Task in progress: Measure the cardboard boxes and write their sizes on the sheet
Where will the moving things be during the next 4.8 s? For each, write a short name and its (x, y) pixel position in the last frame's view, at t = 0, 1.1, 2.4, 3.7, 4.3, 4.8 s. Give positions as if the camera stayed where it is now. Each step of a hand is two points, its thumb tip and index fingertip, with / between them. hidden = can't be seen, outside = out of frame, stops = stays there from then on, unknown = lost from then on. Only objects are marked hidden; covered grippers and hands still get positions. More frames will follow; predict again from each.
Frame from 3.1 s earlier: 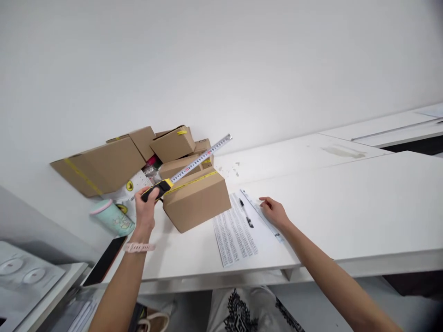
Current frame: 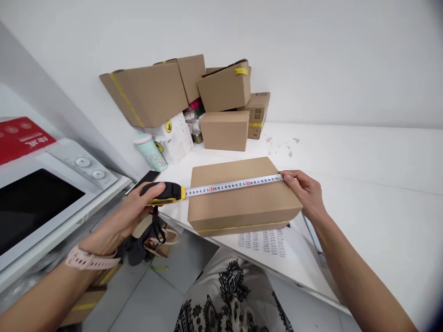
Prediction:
yellow and black tape measure: (162, 193) (164, 193) (297, 331) hidden (169, 229) (205, 265)
cardboard box with yellow tape stripe: (242, 195) (242, 195) (242, 195) (242, 195) (233, 193) (228, 182)
left hand: (166, 184)/(166, 187) (167, 181)/(168, 188) (299, 330)/(298, 299) unknown
right hand: (285, 176)/(280, 176) (286, 176)/(279, 179) (240, 159)/(241, 163) (313, 144)/(298, 152) (287, 198)/(283, 177) (273, 145)/(273, 138)

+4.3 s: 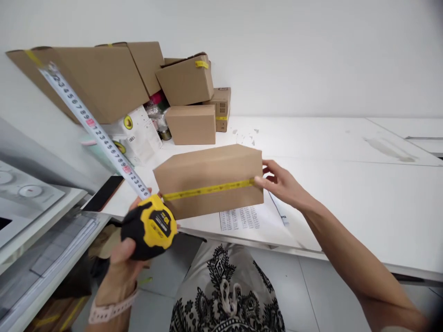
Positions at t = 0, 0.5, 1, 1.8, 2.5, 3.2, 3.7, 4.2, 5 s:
yellow and black tape measure: (149, 228) (196, 250) (225, 249) (228, 264) (122, 240) (151, 204) (159, 163) (177, 165) (166, 166)
cardboard box with yellow tape stripe: (210, 181) (204, 171) (204, 171) (204, 171) (204, 171) (198, 157) (202, 162) stops
black and clear pen: hidden (251, 192) (251, 192) (251, 192) (251, 192) (252, 188) (252, 186) (276, 170) (271, 178)
left hand: (138, 233)/(147, 199) (172, 222)/(196, 205) (206, 216)/(232, 227) (206, 238)/(233, 238) (113, 236)/(128, 194) (153, 194)/(154, 182) (176, 173)/(166, 148) (214, 174)/(210, 146) (262, 220)/(259, 196)
right hand: (255, 176)/(250, 160) (239, 134)/(238, 128) (211, 134)/(211, 140) (210, 140)/(215, 144) (254, 117)/(246, 129) (236, 174)/(240, 149) (253, 178)/(258, 178) (272, 167)/(266, 164) (252, 173)/(256, 175)

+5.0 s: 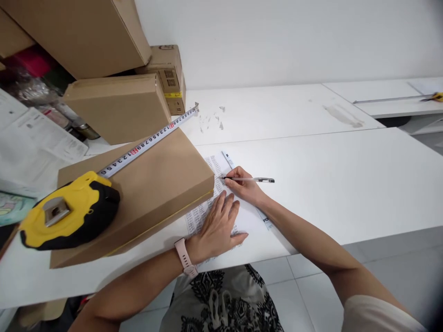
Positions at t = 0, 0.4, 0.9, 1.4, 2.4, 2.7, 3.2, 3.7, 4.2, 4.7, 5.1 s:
black and clear pen: (249, 180) (249, 171) (247, 175) (246, 175) (248, 173) (248, 173) (248, 172) stops

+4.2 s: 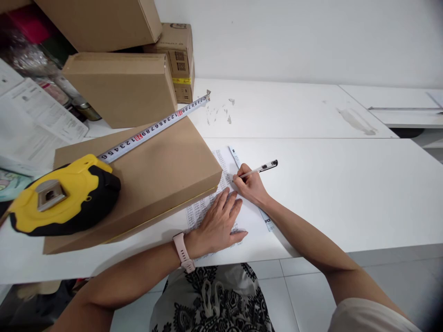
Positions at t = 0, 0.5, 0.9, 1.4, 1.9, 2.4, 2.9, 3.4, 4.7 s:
cardboard box with yellow tape stripe: (137, 184) (137, 184) (137, 184) (137, 184) (137, 184) (137, 184) (137, 184) (137, 184) (154, 190)
black and clear pen: (256, 171) (256, 169) (258, 169) (258, 168) (259, 168) (258, 168) (255, 185) (266, 205) (266, 205)
left hand: (246, 233)/(241, 202) (245, 233)/(241, 202) (246, 233)/(242, 202) (247, 233)/(242, 202) (246, 233)/(241, 202) (247, 233)/(242, 202) (240, 241)/(245, 224) (102, 210)/(16, 165) unknown
right hand: (234, 178)/(239, 179) (235, 178)/(239, 179) (235, 177)/(241, 178) (236, 177)/(242, 178) (236, 177)/(242, 178) (236, 175)/(242, 178) (254, 170)/(241, 163) (258, 169)/(252, 157) (222, 160)/(220, 144)

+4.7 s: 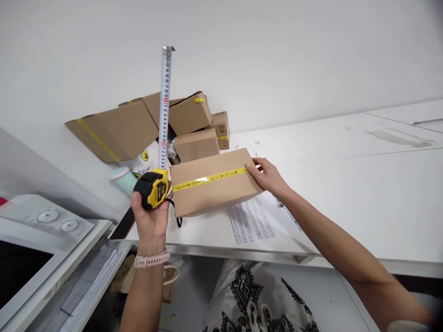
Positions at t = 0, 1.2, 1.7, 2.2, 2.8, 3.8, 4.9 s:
yellow and black tape measure: (152, 188) (131, 227) (147, 230) (129, 237) (133, 235) (126, 233) (111, 242)
cardboard box with yellow tape stripe: (215, 183) (214, 186) (208, 207) (208, 207) (208, 207) (208, 207) (205, 200)
left hand: (136, 189)/(146, 178) (103, 233)/(125, 214) (126, 224)/(141, 215) (106, 231)/(124, 218) (123, 223)/(135, 219) (118, 223)/(130, 226) (81, 239)/(105, 223)
right hand: (247, 163)/(247, 160) (238, 188)/(234, 164) (269, 208)/(265, 194) (246, 167)/(240, 169) (228, 170)/(220, 173) (223, 175)/(217, 177) (205, 218)/(199, 202)

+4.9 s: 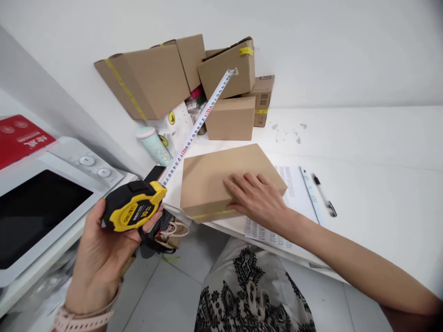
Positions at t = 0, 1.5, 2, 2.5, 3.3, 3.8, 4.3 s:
yellow and black tape measure: (134, 205) hidden hidden hidden (192, 168) (265, 228) (280, 221)
cardboard box with yellow tape stripe: (231, 182) (230, 170) (230, 170) (230, 170) (247, 156) (242, 157) (242, 157)
right hand: (229, 202)/(224, 183) (237, 140)/(237, 142) (237, 141)/(238, 143) (293, 133)/(283, 138) (286, 142)/(285, 134) (271, 111)/(265, 111) unknown

